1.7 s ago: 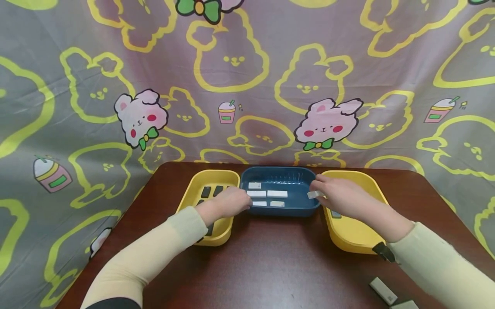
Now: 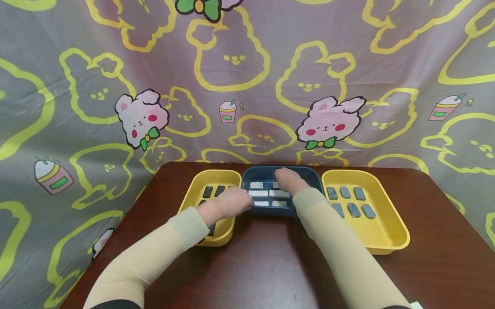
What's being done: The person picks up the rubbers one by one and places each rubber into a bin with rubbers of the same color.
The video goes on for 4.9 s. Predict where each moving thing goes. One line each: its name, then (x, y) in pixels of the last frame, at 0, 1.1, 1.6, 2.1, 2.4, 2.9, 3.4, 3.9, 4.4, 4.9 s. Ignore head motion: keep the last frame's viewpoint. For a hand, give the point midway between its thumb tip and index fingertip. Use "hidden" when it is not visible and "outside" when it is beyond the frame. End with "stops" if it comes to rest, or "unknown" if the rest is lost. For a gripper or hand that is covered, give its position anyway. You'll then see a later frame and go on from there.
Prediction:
white rectangular eraser: (387, 292) (387, 292) (387, 292) (387, 292) (387, 292) (387, 292) (384, 287) (382, 287) (381, 278) (371, 249)
right hand: (278, 183) (298, 170) (325, 171) (369, 207) (396, 235) (390, 285) (374, 292) (373, 294) (374, 281) (368, 255)

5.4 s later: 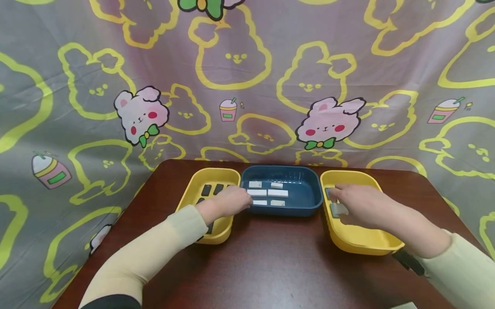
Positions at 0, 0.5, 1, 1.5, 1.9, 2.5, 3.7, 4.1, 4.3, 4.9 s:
white rectangular eraser: (339, 209) (309, 191) (300, 195) (297, 201) (298, 202) (302, 203) stops
right hand: (336, 216) (305, 197) (298, 197) (295, 200) (296, 200) (300, 199) (367, 267) (380, 292) unknown

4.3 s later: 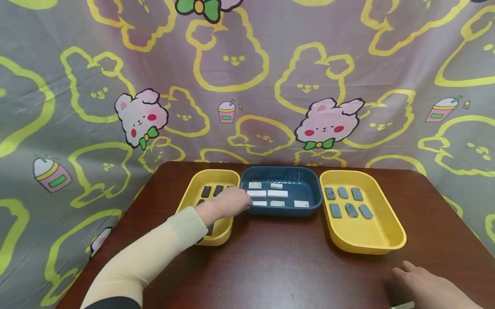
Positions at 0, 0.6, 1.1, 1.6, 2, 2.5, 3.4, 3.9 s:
long white eraser: (404, 306) (400, 305) (397, 301) (386, 292) (371, 255) (338, 200) (301, 187) (300, 194)

